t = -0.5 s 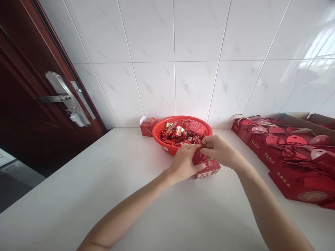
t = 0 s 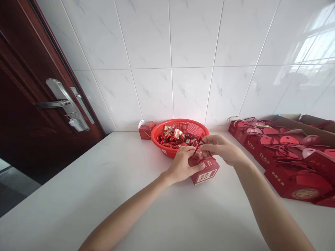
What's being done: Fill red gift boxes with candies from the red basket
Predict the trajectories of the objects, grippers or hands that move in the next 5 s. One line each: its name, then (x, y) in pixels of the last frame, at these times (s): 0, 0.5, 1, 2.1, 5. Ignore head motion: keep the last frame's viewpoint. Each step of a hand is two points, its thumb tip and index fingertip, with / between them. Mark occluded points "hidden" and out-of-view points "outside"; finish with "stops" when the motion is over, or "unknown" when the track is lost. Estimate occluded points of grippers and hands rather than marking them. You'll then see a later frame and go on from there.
red gift box with white label: (204, 169) (206, 178) (279, 186) hidden hidden
left hand: (206, 165)/(201, 160) (206, 181)/(198, 155) (202, 191)/(205, 173) (200, 188)/(207, 180) unknown
right hand: (200, 148)/(205, 151) (208, 157)/(213, 156) (300, 156)/(306, 160) unknown

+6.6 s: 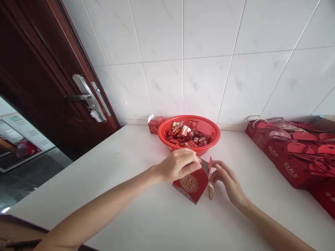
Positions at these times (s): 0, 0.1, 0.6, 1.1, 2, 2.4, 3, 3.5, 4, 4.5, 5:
red gift box with gold emblem and rope handle: (193, 181) (195, 181) (188, 180) (181, 172) (184, 173) (186, 169) (185, 172) stops
left hand: (200, 165)/(197, 170) (199, 174)/(196, 178) (189, 176)/(189, 186) (179, 176)/(185, 162) (180, 192)/(179, 154) (181, 184)/(179, 151) (176, 137)/(179, 136) (178, 151)/(182, 144) (187, 132)/(188, 134) (189, 130)/(191, 131) (186, 135)/(191, 132)
right hand: (216, 164)/(208, 166) (218, 163)/(210, 164) (193, 174)/(190, 174) (201, 176)/(186, 161) (201, 183)/(192, 157) unknown

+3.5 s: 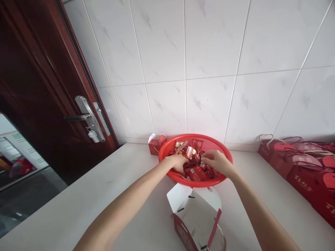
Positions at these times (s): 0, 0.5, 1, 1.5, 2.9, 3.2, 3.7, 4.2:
left hand: (183, 180)/(188, 169) (193, 156)/(194, 158) (196, 155)/(198, 155) (193, 161)/(198, 156) (192, 159)/(197, 146) (198, 157)/(201, 145) (174, 163)/(177, 163) (181, 164)/(183, 162)
right hand: (202, 158)/(201, 162) (202, 159)/(201, 162) (193, 161)/(200, 166) (200, 158)/(204, 161) (200, 154)/(205, 154) (200, 155)/(202, 152) (202, 152)/(204, 152) (202, 151)/(203, 152)

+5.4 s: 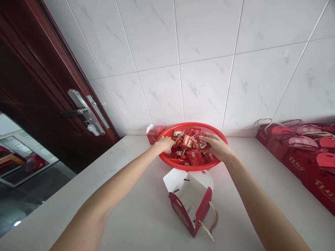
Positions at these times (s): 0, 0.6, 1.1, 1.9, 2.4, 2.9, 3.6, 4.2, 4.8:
left hand: (168, 154)/(173, 150) (179, 141)/(176, 144) (182, 137)/(180, 138) (190, 136)/(193, 135) (195, 138)/(196, 131) (187, 143)/(191, 144) (186, 153)/(183, 155) (187, 145)/(189, 148) (186, 152)/(189, 149)

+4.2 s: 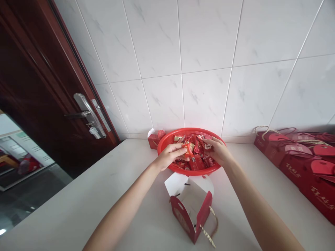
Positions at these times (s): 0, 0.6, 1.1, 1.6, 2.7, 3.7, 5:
handful of red and pink wrapped candies: (208, 145) (206, 148) (201, 156) (195, 166) (210, 165) (210, 161) (204, 164)
small bunch of orange-red wrapped candies: (187, 150) (186, 154) (178, 150) (170, 151) (185, 164) (187, 210) (187, 210)
left hand: (189, 149)/(191, 153) (188, 157)/(191, 154) (176, 150)/(186, 146) (176, 152)/(186, 149) (191, 162)/(193, 159) (188, 167)/(193, 164) (198, 178)/(196, 188)
right hand: (201, 139)/(203, 139) (201, 139)/(202, 139) (195, 148)/(194, 148) (190, 167)/(191, 159) (203, 169)/(202, 158) (203, 159)/(204, 155) (194, 162)/(193, 157)

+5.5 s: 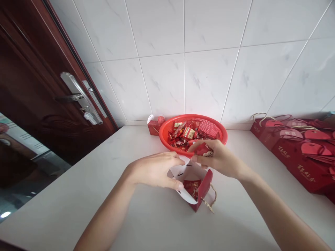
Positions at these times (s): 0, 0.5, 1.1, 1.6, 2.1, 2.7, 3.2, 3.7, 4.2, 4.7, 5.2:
red gift box with gold emblem and rope handle: (193, 186) (192, 187) (192, 188) (190, 190) (191, 191) (193, 189) (199, 199) (201, 200) (199, 199) (204, 200) (204, 191)
handful of red and pink wrapped candies: (204, 150) (205, 156) (195, 183) (194, 186) (193, 187) (192, 193) (192, 193) hidden hidden hidden hidden
right hand: (192, 160)/(190, 156) (198, 148)/(195, 145) (194, 166)/(189, 168) (198, 193)/(198, 202) (199, 191)/(199, 191) (212, 184)/(205, 179) (213, 182)/(215, 163) (213, 184)/(211, 178) (213, 189)/(206, 186) (226, 169)/(223, 184) (225, 182)/(229, 191)

